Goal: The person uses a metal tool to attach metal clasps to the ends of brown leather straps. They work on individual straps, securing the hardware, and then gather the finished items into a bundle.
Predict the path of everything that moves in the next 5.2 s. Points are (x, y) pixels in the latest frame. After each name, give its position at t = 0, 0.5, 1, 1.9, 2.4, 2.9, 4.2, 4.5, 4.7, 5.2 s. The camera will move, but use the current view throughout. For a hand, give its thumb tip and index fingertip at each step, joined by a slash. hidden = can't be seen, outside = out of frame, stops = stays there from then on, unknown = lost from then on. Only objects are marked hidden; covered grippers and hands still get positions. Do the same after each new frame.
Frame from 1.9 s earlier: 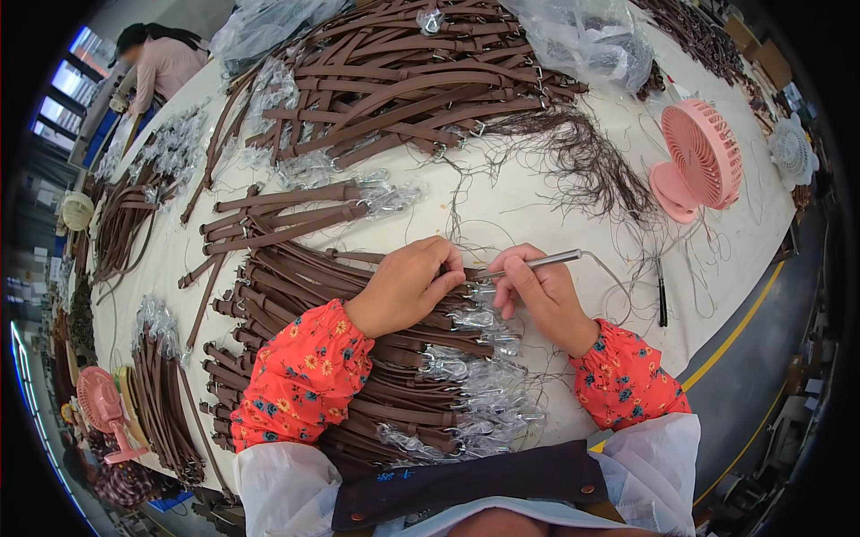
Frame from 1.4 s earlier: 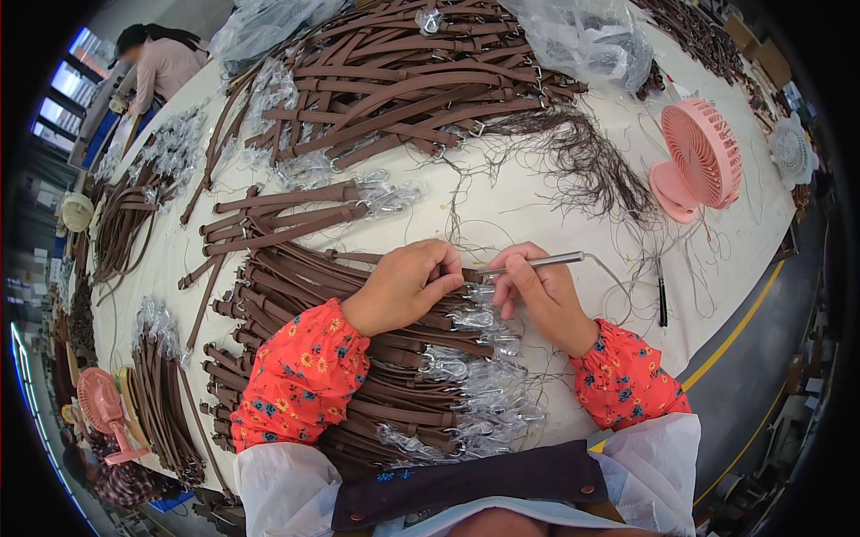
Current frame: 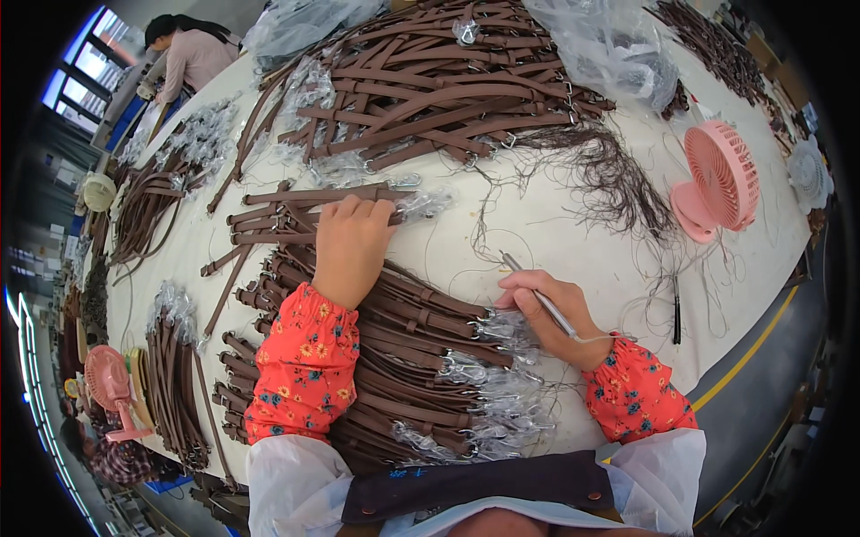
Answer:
silver pen-shaped corded tool: (542, 297) (533, 281) (547, 277) (563, 268) stops
brown leather strap with clasp: (314, 238) (386, 259) (389, 256) (385, 253) (387, 253) (388, 254) (389, 254) (388, 254) (388, 254) (388, 265)
left hand: (388, 230)/(388, 211) (478, 280)/(485, 263) (487, 292)/(504, 269) (481, 268)/(477, 266) (483, 270)/(479, 269) unknown
right hand: (519, 298)/(506, 285) (519, 284)/(514, 271) (529, 273)/(522, 259) (545, 262)/(524, 273) (539, 264)/(519, 278) stops

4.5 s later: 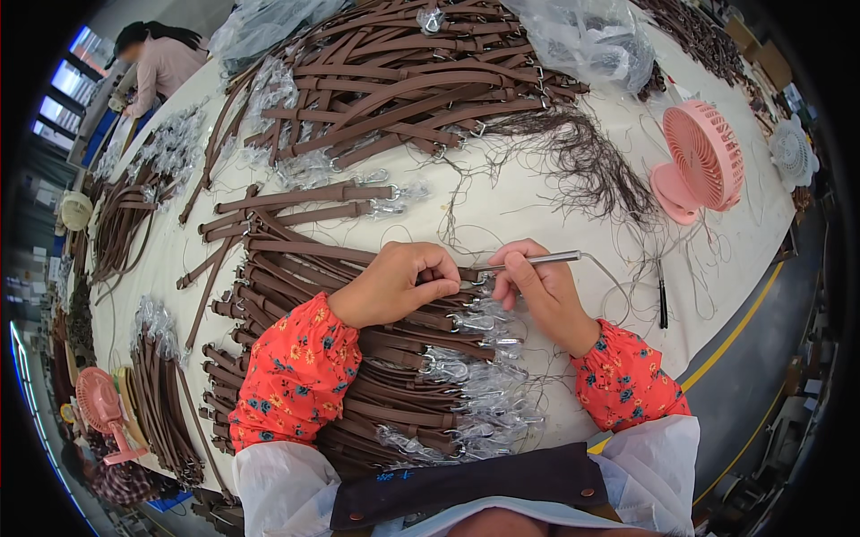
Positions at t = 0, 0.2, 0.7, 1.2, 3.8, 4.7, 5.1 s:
silver pen-shaped corded tool: (535, 260) (536, 260) (539, 265) (542, 251) (531, 262) (517, 269) (508, 288)
brown leather strap with clasp: (356, 255) (355, 256) (356, 267) (359, 265) (355, 258) (353, 271) (359, 284)
left hand: (452, 288)/(450, 285) (452, 293)/(450, 287) (449, 278)/(446, 267) (464, 280)/(467, 266) (447, 277)/(444, 267) (435, 287)/(437, 284) (365, 224)/(361, 208)

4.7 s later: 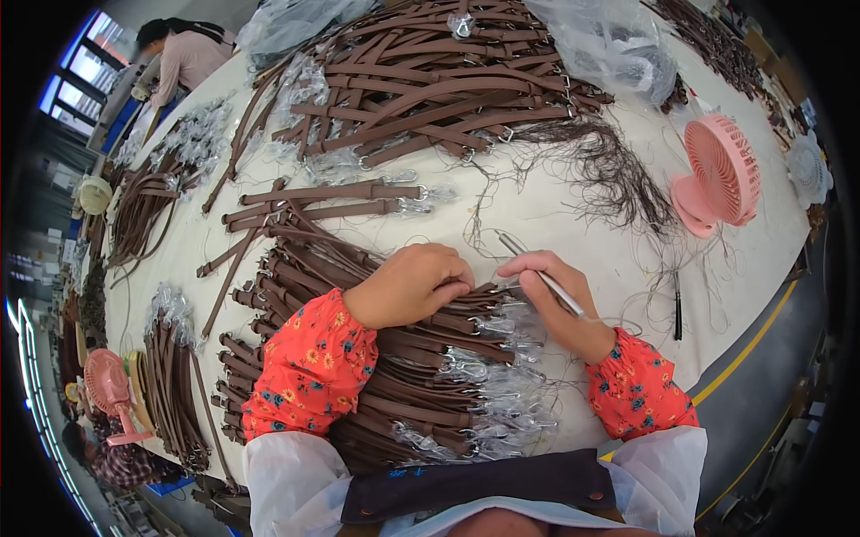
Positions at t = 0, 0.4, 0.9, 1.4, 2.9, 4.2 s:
silver pen-shaped corded tool: (540, 274) (531, 292) (541, 270) (545, 269) (561, 261) (555, 266)
brown leather strap with clasp: (316, 213) (304, 218) (382, 255) (385, 246) stops
brown leather strap with clasp: (329, 191) (326, 193) (386, 211) (397, 211) stops
left hand: (459, 288)/(461, 285) (392, 223)/(389, 206) (489, 284)/(495, 262) (467, 278)/(480, 247) (482, 281)/(481, 264) (480, 269)/(476, 260)
right hand: (525, 277)/(512, 271) (513, 297)/(502, 289) (525, 272)/(518, 260) (531, 272)/(523, 257) (553, 253)/(529, 259) (538, 259)/(516, 271)

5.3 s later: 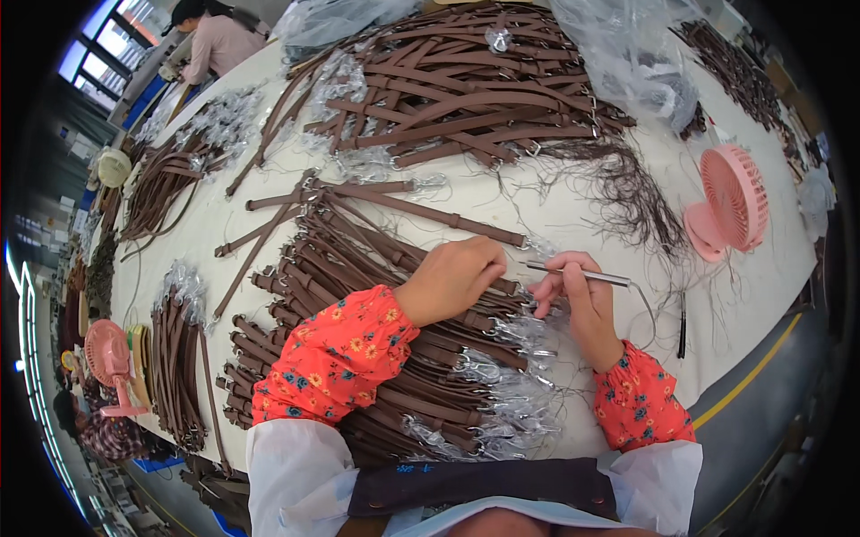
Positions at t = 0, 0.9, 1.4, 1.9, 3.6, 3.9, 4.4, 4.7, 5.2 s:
silver pen-shaped corded tool: (576, 273) (576, 272) (573, 277) (569, 278) (569, 287) (568, 288) (573, 280) stops
left hand: (498, 274)/(494, 263) (498, 279)/(497, 274) (494, 274)/(494, 267) (494, 275)/(493, 268) (485, 281)/(488, 269) (492, 291)/(488, 274) (492, 284)/(493, 277) (495, 280)/(495, 273) (497, 277)/(495, 270)
right hand: (570, 266)/(548, 263) (569, 267)/(545, 266) (559, 271)/(536, 282) (554, 270)/(532, 283) (553, 279)/(543, 272) (549, 283)/(545, 269) (557, 274)/(543, 265) (558, 272)/(539, 277) unknown

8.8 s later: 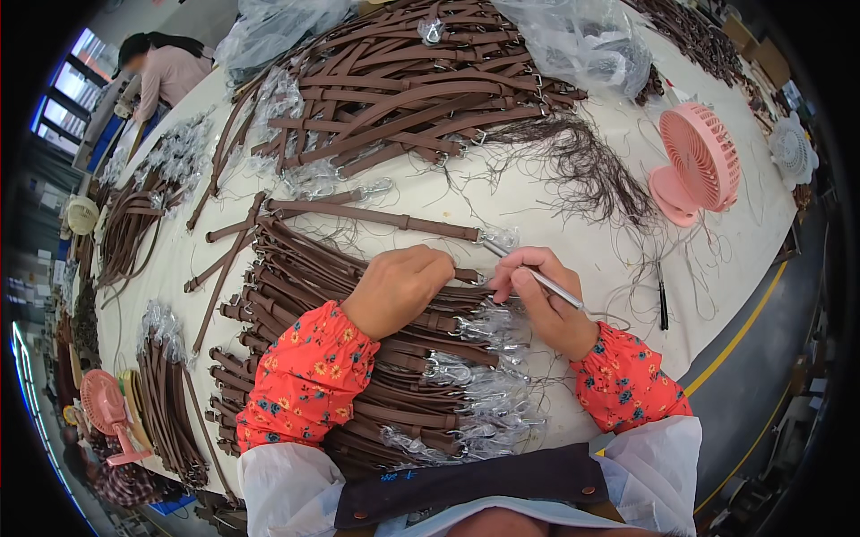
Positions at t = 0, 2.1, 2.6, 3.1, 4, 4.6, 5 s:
brown leather strap with clasp: (375, 216) (375, 216) (375, 216) (375, 216) (375, 216) (373, 221) (378, 248)
left hand: (440, 277)/(441, 273) (441, 282)/(443, 281) (440, 286)/(444, 280) (442, 282)/(441, 281) (449, 278)/(447, 275) (451, 259)/(459, 240) (465, 284)/(468, 273)
right hand: (517, 274)/(504, 264) (510, 283)/(496, 282) unknown

